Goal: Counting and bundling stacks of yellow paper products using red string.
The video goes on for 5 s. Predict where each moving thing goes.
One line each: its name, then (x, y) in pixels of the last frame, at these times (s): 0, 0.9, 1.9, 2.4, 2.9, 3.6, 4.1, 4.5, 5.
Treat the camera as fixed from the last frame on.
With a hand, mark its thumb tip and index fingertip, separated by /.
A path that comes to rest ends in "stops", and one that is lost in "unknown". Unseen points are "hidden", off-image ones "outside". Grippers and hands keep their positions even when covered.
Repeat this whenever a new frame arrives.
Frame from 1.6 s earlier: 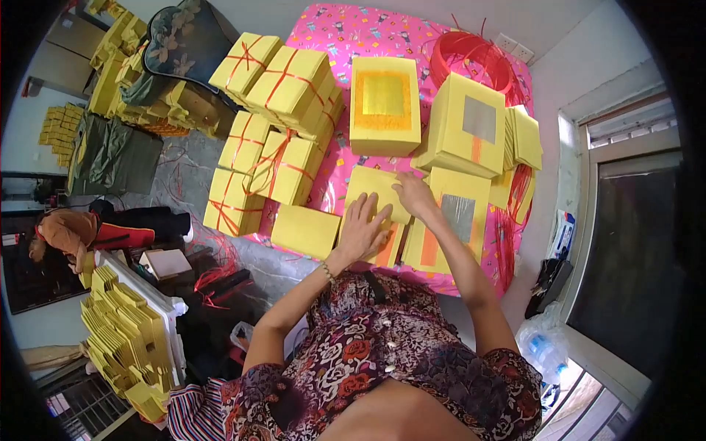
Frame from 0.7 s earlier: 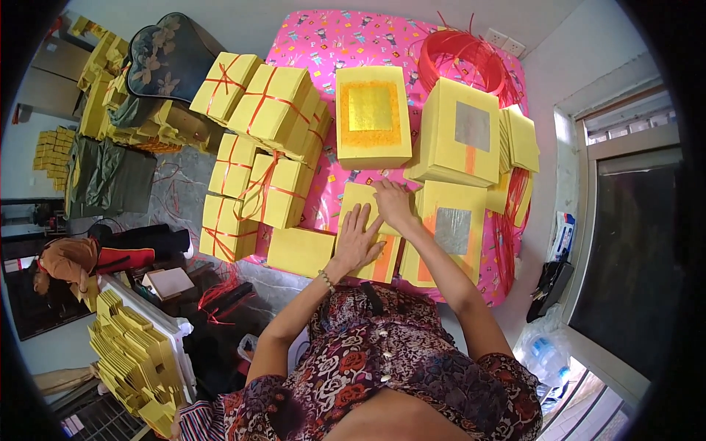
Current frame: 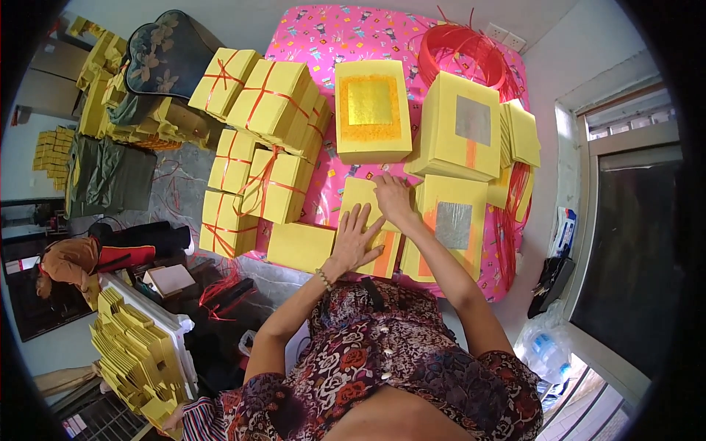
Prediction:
folded yellow paper packet: (371, 204) (374, 204) (379, 205) (381, 200) (375, 196) (338, 234) (303, 243) (306, 239) (311, 236)
left hand: (382, 247)/(383, 216) (383, 254)/(383, 217) (383, 257)/(369, 213) (385, 252)/(371, 211) (375, 219)/(358, 216) (330, 250)/(318, 245) (298, 258)/(287, 257) (300, 253)/(284, 256) (299, 243)/(304, 249)
right hand: (376, 191)/(376, 181) (388, 245)/(389, 222) (387, 250)/(386, 221) (390, 243)/(389, 217) (393, 218)/(391, 213) (361, 222)/(365, 200) (316, 232)/(318, 220) (322, 227)/(325, 213) (322, 229)/(323, 214)

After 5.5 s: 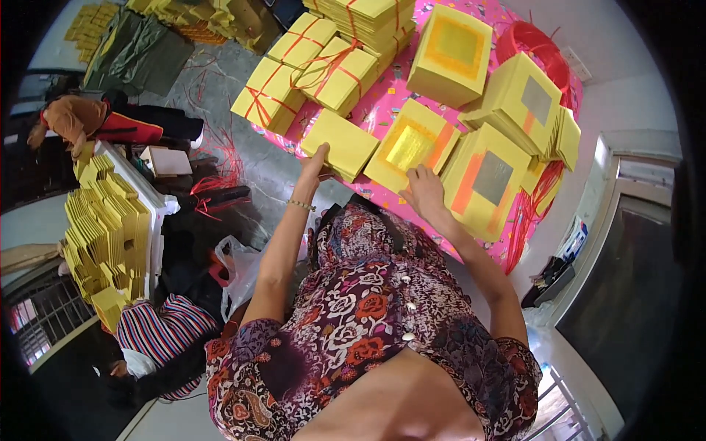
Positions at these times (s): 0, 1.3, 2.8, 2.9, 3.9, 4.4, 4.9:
folded yellow paper packet: (411, 149) (435, 152) (453, 112) (455, 109) (457, 106) stops
left hand: (326, 142)/(328, 156) (385, 185)/(385, 175) (419, 174)/(433, 144) (420, 173)/(433, 143) (419, 175)/(431, 143) (417, 178)/(429, 149) (417, 179)/(428, 149)
right hand: (404, 193)/(412, 176) (406, 184)/(411, 187) (438, 127)/(444, 119) (435, 124)/(440, 115) (430, 122)/(430, 115) stops

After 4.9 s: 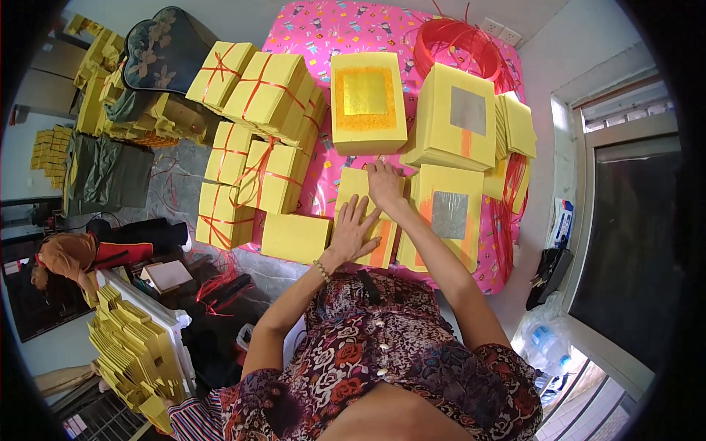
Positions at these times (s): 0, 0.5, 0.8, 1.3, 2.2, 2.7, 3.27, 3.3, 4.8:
folded yellow paper packet: (367, 195) (369, 194) (370, 195) (371, 196) (372, 192) (373, 186) (311, 224) (306, 230) hidden
left hand: (379, 239)/(379, 207) (376, 247)/(371, 210) (373, 250)/(370, 212) (365, 238)/(356, 207) (368, 234)/(361, 206) (366, 205)/(352, 208) (310, 239)/(293, 232) (305, 244)/(288, 238) (298, 245)/(297, 240)
right hand: (374, 179)/(372, 169) (375, 179)/(374, 169) (381, 224)/(381, 200) (374, 249)/(382, 216) (378, 233)/(374, 211) (388, 209)/(388, 205) (334, 217)/(333, 193) (329, 218)/(328, 195) (317, 231)/(316, 214)

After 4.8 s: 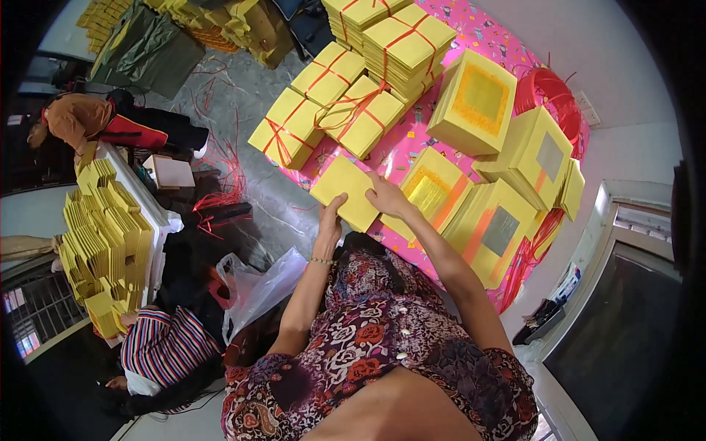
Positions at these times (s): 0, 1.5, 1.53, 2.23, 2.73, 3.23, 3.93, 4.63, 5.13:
stack of folded yellow papers: (349, 193) (427, 200) (425, 200) (420, 195) (428, 196) (426, 203) (448, 237) (448, 246) (443, 246)
left hand: (344, 195)/(342, 190) (414, 221)/(406, 174) (414, 221)/(406, 174) (412, 219)/(397, 168) (418, 220)/(414, 179) (408, 224)/(401, 190) (440, 244)/(435, 227) (442, 254)/(434, 235) (439, 255)/(430, 238)
right hand: (370, 190)/(373, 174) (435, 208)/(452, 170) (428, 211)/(447, 171) (397, 210)/(421, 170) (465, 182)/(455, 165) (474, 197)/(459, 181) (549, 206)/(567, 201) (582, 215)/(592, 208) (563, 209)/(573, 198)

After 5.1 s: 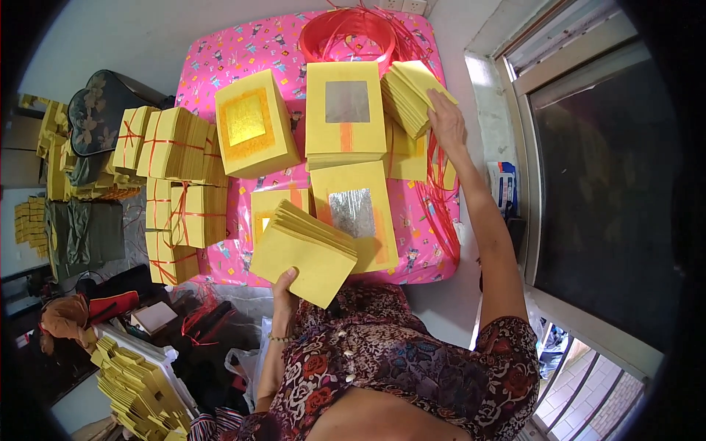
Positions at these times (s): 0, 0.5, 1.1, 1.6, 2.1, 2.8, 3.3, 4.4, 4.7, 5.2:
stack of folded yellow papers: (304, 255) (308, 253) (303, 253) (304, 252) (302, 251) (300, 252) hidden (278, 257) (268, 262) (263, 270)
stack of folded yellow papers: (418, 96) (418, 96) (417, 98) (419, 98) (417, 98) (415, 96) (413, 97) (437, 100) (370, 223) (336, 234)
right hand: (431, 112)/(430, 92) (418, 129)/(429, 98) (429, 137)/(429, 132) (426, 138)/(423, 134) (426, 133)/(423, 132) (429, 127)/(421, 128) (442, 100)/(421, 125) (476, 123)/(461, 113) (403, 202)/(382, 186) (355, 209)/(352, 187)

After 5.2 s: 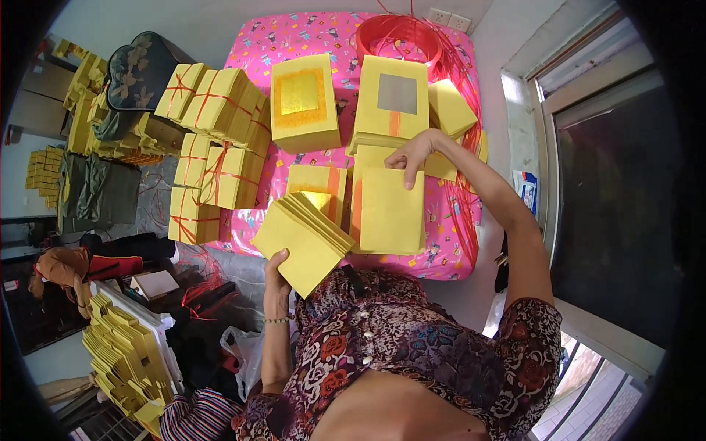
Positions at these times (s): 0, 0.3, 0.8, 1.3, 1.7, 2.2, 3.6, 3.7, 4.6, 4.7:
stack of folded yellow papers: (302, 243) (307, 234) (359, 200) (380, 193) (390, 193) (386, 187) (391, 177) (388, 178) (391, 176) (385, 177)
stack of folded yellow papers: (392, 209) (389, 205) (408, 210) (386, 242) (390, 242) (387, 237) (387, 227) stops
left hand: (285, 250)/(293, 238) (284, 238)/(295, 226) (345, 196)/(352, 191) (373, 185)/(375, 182) (385, 182)/(383, 175) (345, 168)/(355, 169) (351, 184)/(365, 181) stops
right hand: (407, 191)/(405, 172) (400, 185)/(401, 177) (403, 172)/(394, 152) (426, 152)/(416, 150) (421, 162)/(411, 156) (423, 167)/(419, 159) (423, 191)/(416, 179) (424, 191)/(418, 176) (427, 195)/(422, 176) unknown

